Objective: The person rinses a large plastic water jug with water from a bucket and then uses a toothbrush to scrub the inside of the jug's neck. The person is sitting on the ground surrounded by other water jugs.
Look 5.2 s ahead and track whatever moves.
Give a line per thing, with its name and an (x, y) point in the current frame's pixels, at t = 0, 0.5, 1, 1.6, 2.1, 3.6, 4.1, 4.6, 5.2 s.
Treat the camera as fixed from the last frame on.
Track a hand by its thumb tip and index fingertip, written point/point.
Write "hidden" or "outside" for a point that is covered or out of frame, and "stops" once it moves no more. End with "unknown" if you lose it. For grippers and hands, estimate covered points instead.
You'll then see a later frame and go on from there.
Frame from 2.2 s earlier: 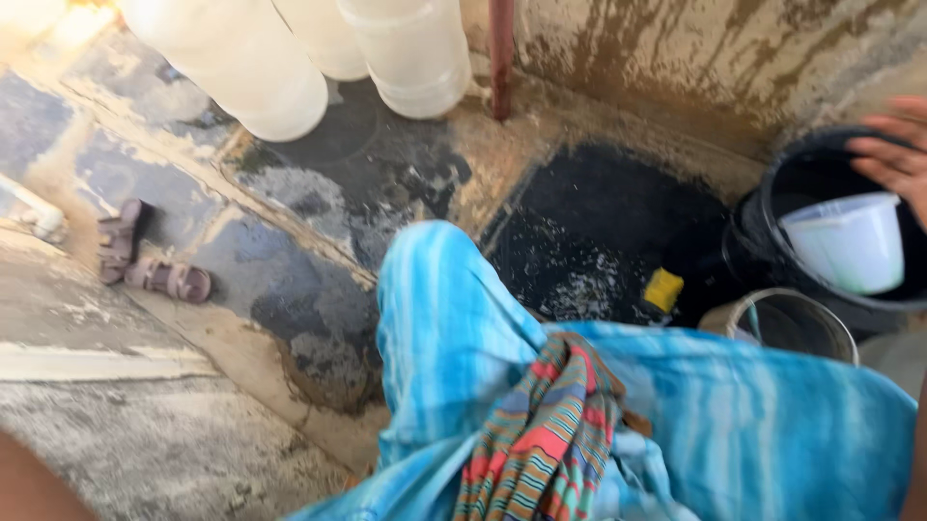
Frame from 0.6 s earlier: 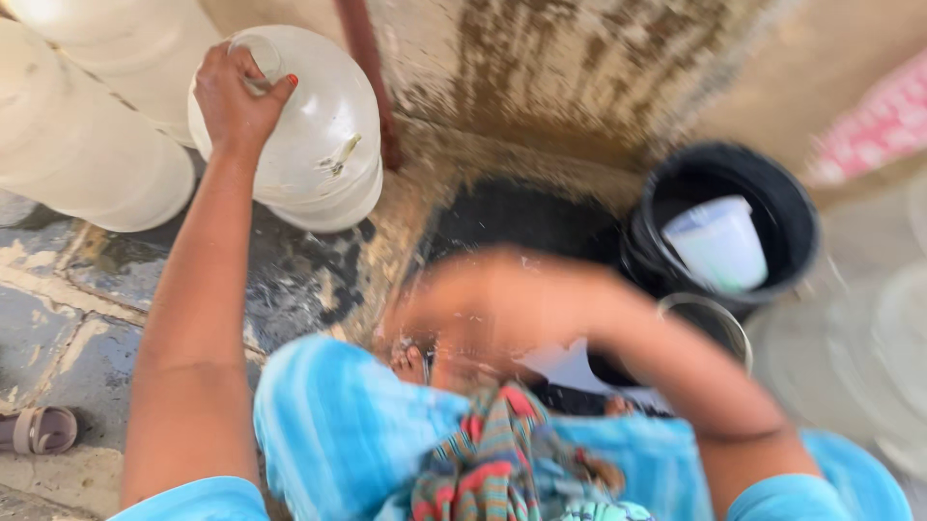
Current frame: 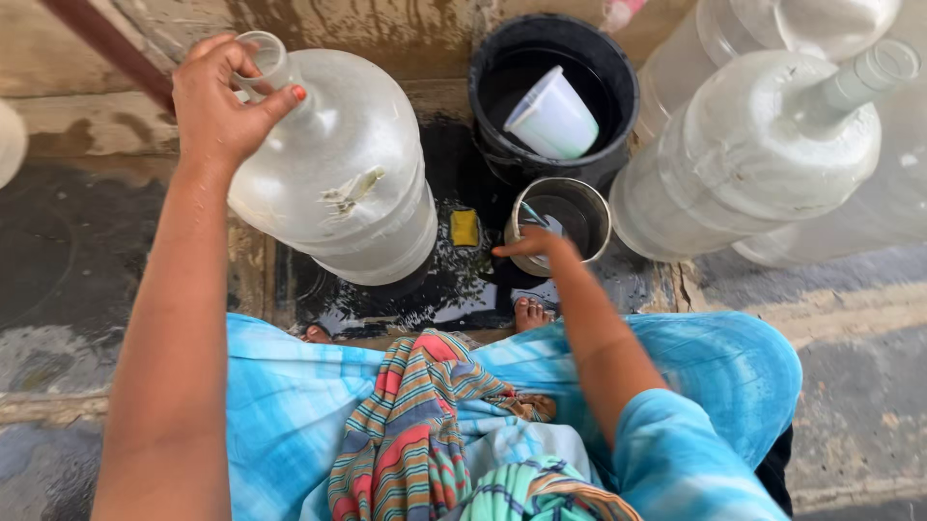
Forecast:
large clear plastic water jug: (336, 166) (387, 109) (419, 75) (419, 86) (408, 101) (383, 183) (359, 180) stops
handful of small dark pebbles: hidden hidden hidden hidden (533, 219) (570, 96) (545, 80) (544, 82) (543, 98)
small steel pot: (561, 226) (544, 220) (531, 241) stops
left hand: (291, 96)/(251, 93) (355, 105)/(317, 70) (361, 90)/(324, 45) (442, 156)/(424, 112) (455, 153)/(440, 104) (508, 163)/(499, 103) (510, 158)/(500, 99) stops
right hand: (495, 252)/(517, 227) (490, 229)/(500, 228) (500, 232)/(531, 215) (485, 250)/(494, 229) (553, 196)/(535, 202) (608, 59)/(597, 52) (579, 36)/(550, 40) (598, 32)/(536, 43) (620, 25)/(517, 29)

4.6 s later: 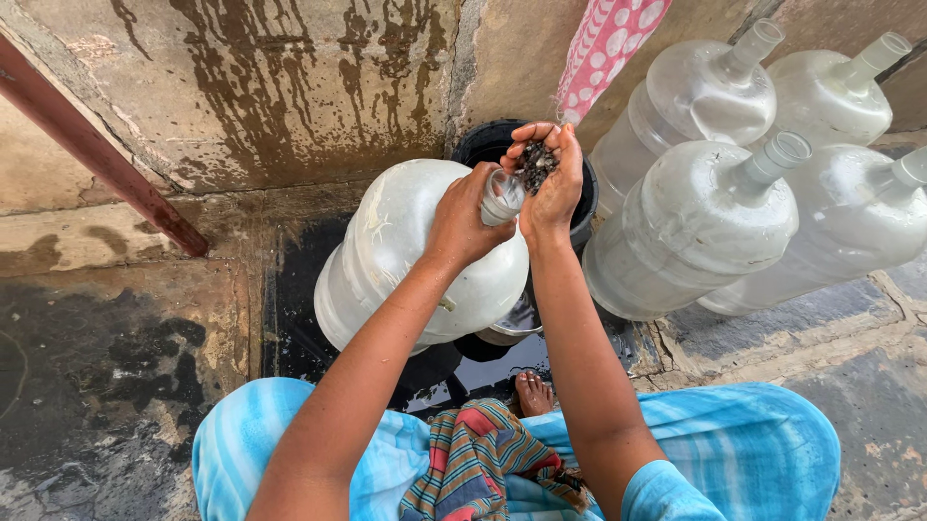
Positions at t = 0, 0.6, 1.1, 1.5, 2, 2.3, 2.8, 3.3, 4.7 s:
large clear plastic water jug: (420, 253) (420, 255) (414, 238) (401, 227) (410, 223) (419, 231) (426, 240) (431, 242) (421, 263)
handful of small dark pebbles: hidden hidden hidden hidden hidden (522, 281) (520, 286) (541, 260) (527, 187)
left hand: (513, 225)/(502, 179) (514, 225)/(502, 177) (483, 213)/(464, 168) (445, 213)/(426, 168) (455, 213)/(436, 167) (468, 218)/(452, 169) (482, 223)/(464, 177) (493, 226)/(478, 178) (512, 237)/(501, 187)
right hand: (574, 126)/(527, 136) (590, 121)/(511, 127) (492, 266)/(500, 263) (471, 309)/(473, 279) (486, 313)/(478, 304) (529, 255)/(521, 266) (532, 271)/(519, 267) (553, 243)/(550, 239) (572, 155)/(507, 162)

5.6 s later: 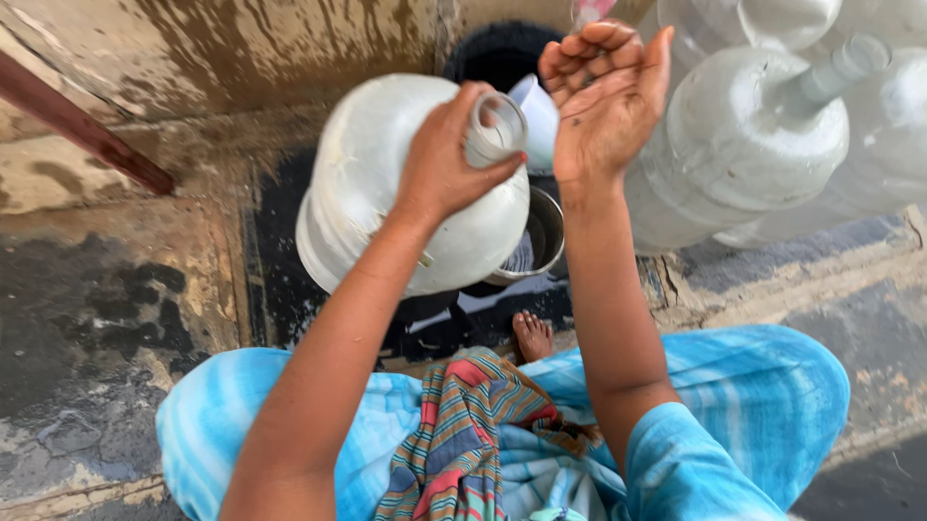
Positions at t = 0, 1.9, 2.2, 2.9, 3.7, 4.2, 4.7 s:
large clear plastic water jug: (410, 185) hidden (387, 208) (405, 216) (402, 208) stops
purple and teal toothbrush: hidden (530, 153) (504, 143) (415, 107) (427, 106) (427, 105) (437, 93)
right hand: (663, 58)/(596, 58) (530, 150)/(530, 147) unknown

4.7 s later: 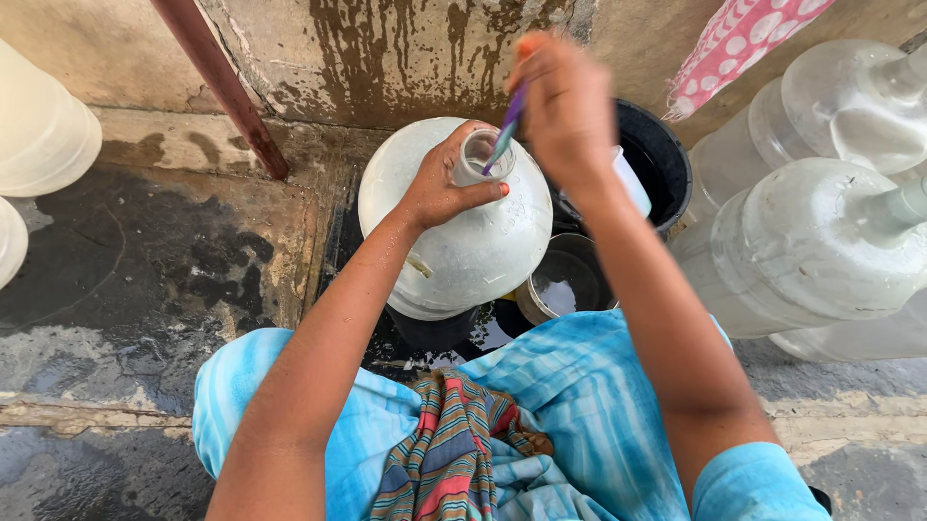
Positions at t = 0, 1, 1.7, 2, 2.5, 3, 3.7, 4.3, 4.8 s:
purple and teal toothbrush: (511, 119) (495, 123) (536, 106) (482, 162) (490, 159) (493, 154) (485, 147) (490, 138) (497, 157)
left hand: (507, 192)/(500, 138) (501, 186)/(495, 133) (505, 194)/(499, 141) (509, 202)/(505, 139) (506, 204)/(501, 136) (505, 205)/(502, 138) (509, 195)/(481, 129) (492, 209)/(487, 139) (505, 222)/(502, 161)
right hand: (538, 56)/(520, 62) (505, 85)/(494, 88) (571, 33)/(552, 49) (486, 103)/(487, 126) (496, 105)/(500, 122) (500, 100)/(500, 111) (477, 101)/(490, 127) (499, 93)/(498, 117) (479, 110)/(491, 128)

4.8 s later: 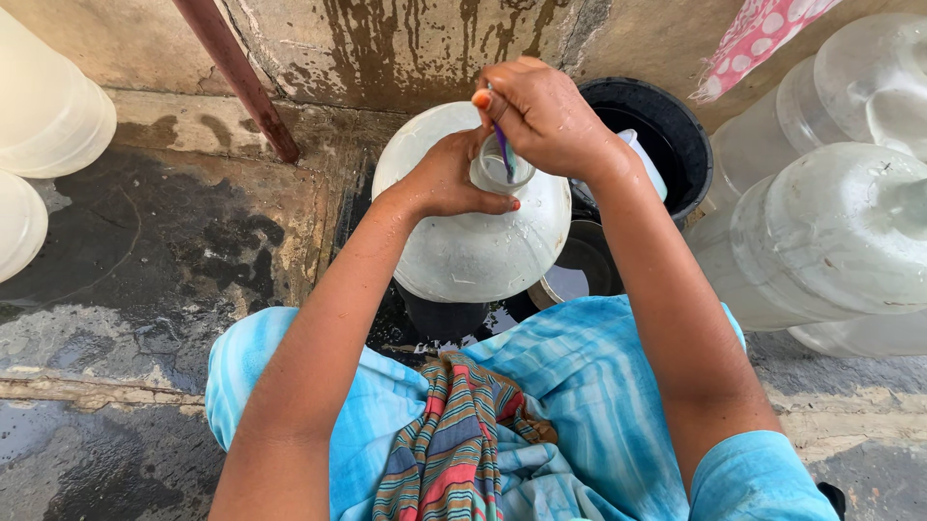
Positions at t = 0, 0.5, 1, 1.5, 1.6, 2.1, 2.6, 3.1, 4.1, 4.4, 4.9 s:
purple and teal toothbrush: (501, 142) (494, 145) (484, 137) (477, 145) (471, 145) (479, 128) (496, 118) (514, 113) (497, 178) (493, 163) (498, 156)
left hand: (509, 211)/(508, 147) (493, 204)/(501, 124) (503, 191)/(490, 104) (469, 201)/(479, 113) (465, 200)/(480, 115) (457, 186)/(484, 120) (459, 194)/(492, 129) (464, 197)/(496, 133) (473, 220)/(499, 165) (476, 216)/(505, 156) (462, 218)/(515, 159)
right hand: (482, 93)/(495, 112) (485, 78)/(493, 112) (483, 93)/(484, 94) (476, 101)/(477, 112) (473, 99)/(475, 112) (488, 79)/(490, 87) (509, 60)/(504, 74) (527, 55)/(523, 78) (479, 131)/(484, 129) (476, 96)/(491, 124) (506, 91)/(495, 128)

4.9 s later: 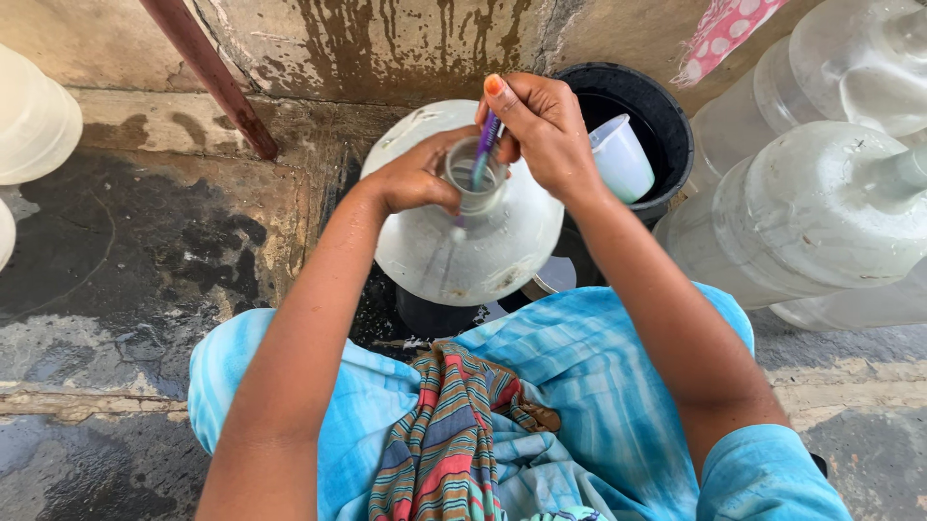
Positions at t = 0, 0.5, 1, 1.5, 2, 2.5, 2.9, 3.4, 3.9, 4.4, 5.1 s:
large clear plastic water jug: (463, 205) (472, 200) (446, 199) (451, 198) (451, 202) (453, 199) (455, 203) stops
purple and teal toothbrush: (485, 148) (493, 151) (463, 131) (491, 104) (487, 118) (473, 126) (468, 133) (531, 121) (458, 148) (496, 116) (475, 144)
left hand: (451, 212)/(502, 150) (503, 195)/(492, 110) (470, 189)/(466, 89) (459, 193)/(484, 120) (461, 194)/(489, 122) (460, 197)/(485, 120) (460, 198)/(488, 122) (458, 193)/(489, 129) (451, 195)/(473, 131) (458, 200)/(494, 124) (456, 205)/(486, 139)
right hand: (490, 81)/(481, 119) (466, 104)/(481, 119) (463, 92)/(470, 106) (504, 31)/(499, 53) (501, 59)/(495, 74) (480, 62)/(476, 78) (469, 81)/(473, 95) (556, 3)/(547, 37) (451, 96)/(459, 112) (510, 40)/(509, 67) (466, 94)/(473, 112)

